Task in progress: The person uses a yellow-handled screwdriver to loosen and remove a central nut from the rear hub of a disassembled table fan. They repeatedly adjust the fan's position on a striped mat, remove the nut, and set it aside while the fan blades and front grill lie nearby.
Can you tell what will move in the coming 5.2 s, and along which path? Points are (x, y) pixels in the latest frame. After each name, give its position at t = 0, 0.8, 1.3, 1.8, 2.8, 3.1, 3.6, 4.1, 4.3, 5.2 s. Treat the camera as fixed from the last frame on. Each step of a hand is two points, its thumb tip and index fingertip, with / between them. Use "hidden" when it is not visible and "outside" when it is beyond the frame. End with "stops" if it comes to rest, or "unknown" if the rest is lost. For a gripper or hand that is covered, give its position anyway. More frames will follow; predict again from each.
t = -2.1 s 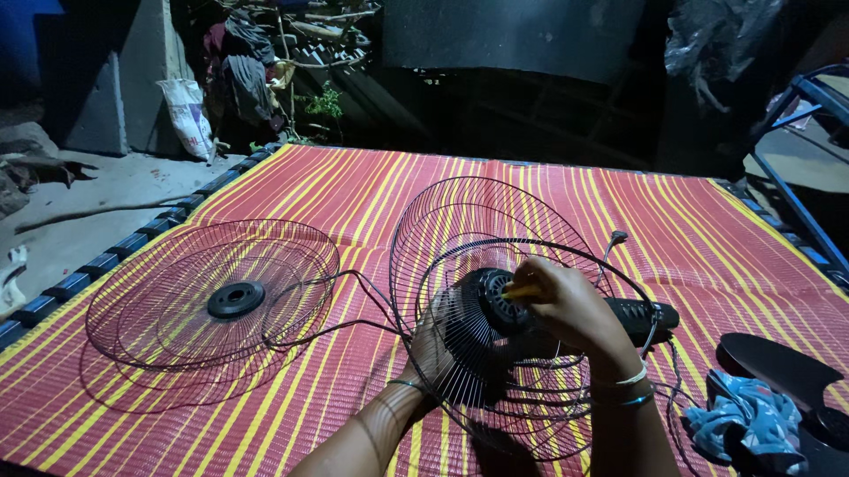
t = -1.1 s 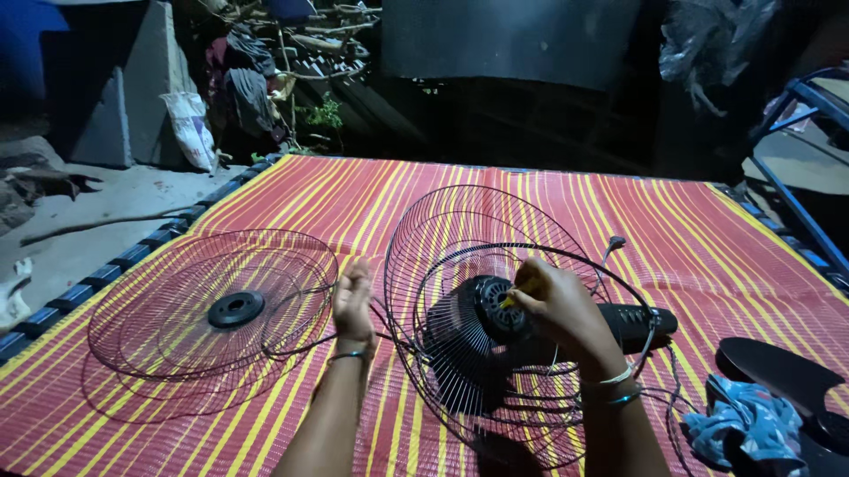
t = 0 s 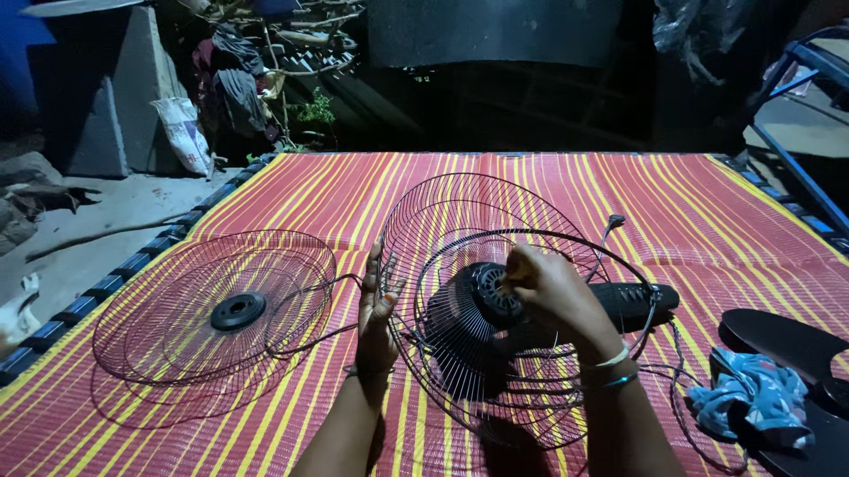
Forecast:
yellow-handled screwdriver: (512, 277) (517, 269) (515, 271) (514, 268) (519, 258) (515, 256) (527, 244) (515, 250) (517, 257) (540, 240)
right hand: (511, 287)/(510, 258) (504, 277)/(511, 258) (501, 280)/(509, 260) (503, 272)/(507, 256) (513, 259)/(516, 250) (503, 260)/(517, 243) (514, 247)/(533, 223) (502, 259)/(515, 231) (506, 263)/(520, 239) (534, 237)/(547, 233)

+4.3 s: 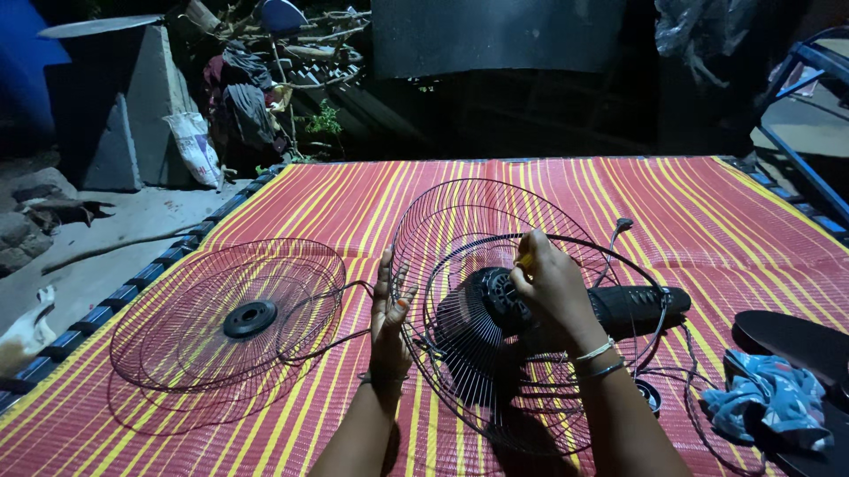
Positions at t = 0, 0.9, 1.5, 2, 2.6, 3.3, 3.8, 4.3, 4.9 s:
yellow-handled screwdriver: (524, 261) (546, 244) (538, 246) (535, 245) (543, 263) (518, 252) (511, 283) (545, 292) (558, 271)
right hand: (513, 268)/(526, 244) (540, 241)/(553, 236) (538, 240)/(548, 235) (533, 244)/(542, 240) (539, 261)/(547, 249) (507, 260)/(520, 246) (516, 284)/(516, 263) (554, 303)/(545, 290) (564, 270)/(563, 267)

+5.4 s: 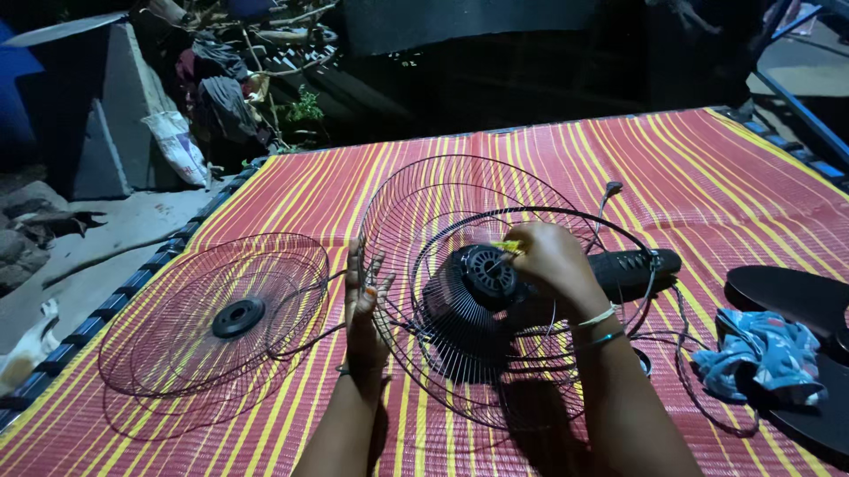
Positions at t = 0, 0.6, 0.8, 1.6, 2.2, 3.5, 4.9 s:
yellow-handled screwdriver: (508, 246) (502, 259) (504, 260) (507, 248) (500, 251) (539, 254) (522, 268)
right hand: (509, 260)/(509, 238) (512, 270)/(502, 250) (509, 268)/(514, 257) (503, 260)/(521, 258) (512, 269)/(508, 256) (548, 260)/(543, 249) (516, 274)/(514, 262)

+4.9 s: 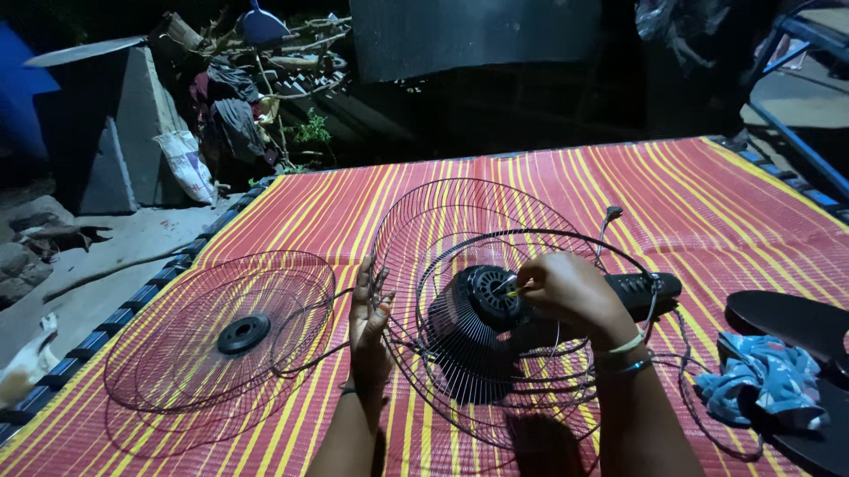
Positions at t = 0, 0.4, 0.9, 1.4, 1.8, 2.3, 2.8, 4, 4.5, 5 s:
yellow-handled screwdriver: (525, 288) (530, 260) (513, 269) (510, 271) (503, 280) (505, 292) (521, 306) (523, 263) (545, 282) (523, 301)
left hand: (387, 307)/(368, 259) (384, 307)/(365, 257) (395, 318)/(401, 277) stops
right hand: (520, 293)/(518, 281) (523, 268)/(522, 253) (512, 273)/(521, 261) (514, 279)/(510, 265) (512, 293)/(506, 280) (516, 304)/(505, 288) (534, 315)/(522, 295) (528, 265)/(522, 257) (561, 287)/(553, 282) (546, 303)/(541, 298)

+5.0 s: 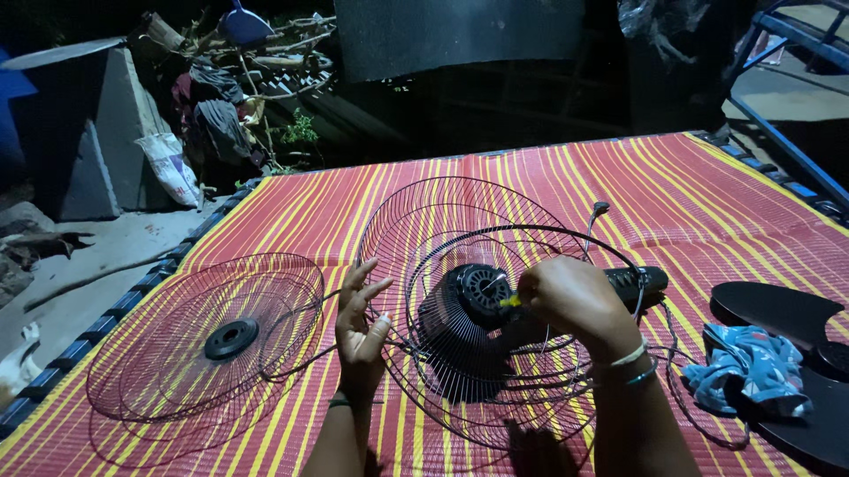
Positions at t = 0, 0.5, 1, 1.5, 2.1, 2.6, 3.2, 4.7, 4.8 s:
yellow-handled screwdriver: (512, 301) (529, 278) (521, 273) (516, 281) (520, 271) (526, 261) (500, 273) (490, 282) (492, 278)
right hand: (535, 302)/(530, 298) (543, 274)/(537, 275) (523, 273)/(529, 272) (515, 279)/(514, 267) (520, 267)/(526, 256) (521, 243)/(546, 253) (510, 273)/(505, 263) (502, 283)/(488, 273) (500, 285)/(493, 273)

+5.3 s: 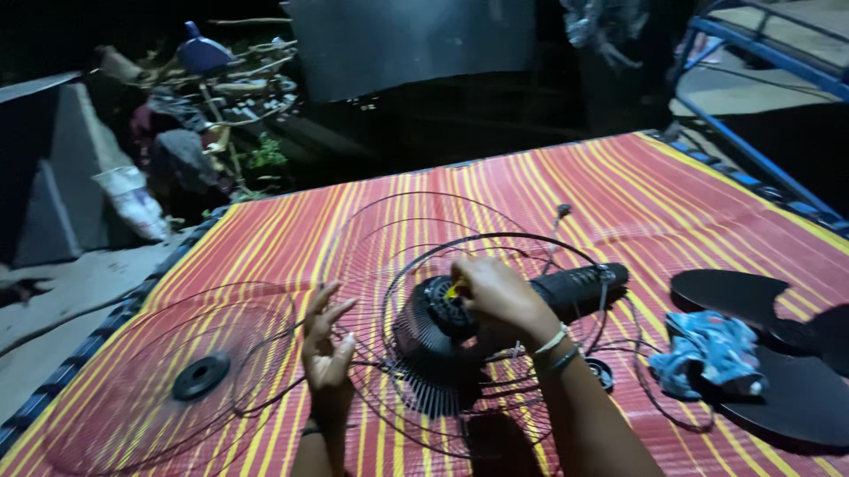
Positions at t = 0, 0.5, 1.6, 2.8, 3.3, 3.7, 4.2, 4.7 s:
yellow-handled screwdriver: (455, 288) (453, 286) (452, 265) (457, 282) (458, 283) (467, 259) (496, 229) (574, 356)
black table fan body with rear grill: (443, 310) (442, 308) (435, 313) (437, 312) (437, 313) (432, 309) (427, 309) (423, 305)
left hand: (353, 342)/(353, 303) (352, 343)/(349, 304) (345, 343)/(347, 308) (348, 344)/(349, 308) (347, 346)/(349, 308) (344, 345)/(345, 306) (313, 341)/(316, 302) (311, 330)/(313, 295)
right hand: (462, 295)/(458, 277) (465, 290)/(459, 275) (456, 276)/(453, 252) (469, 285)/(457, 268) (472, 283)/(459, 272) (470, 264)/(472, 248) (499, 229)/(504, 223) (572, 363)/(600, 347)

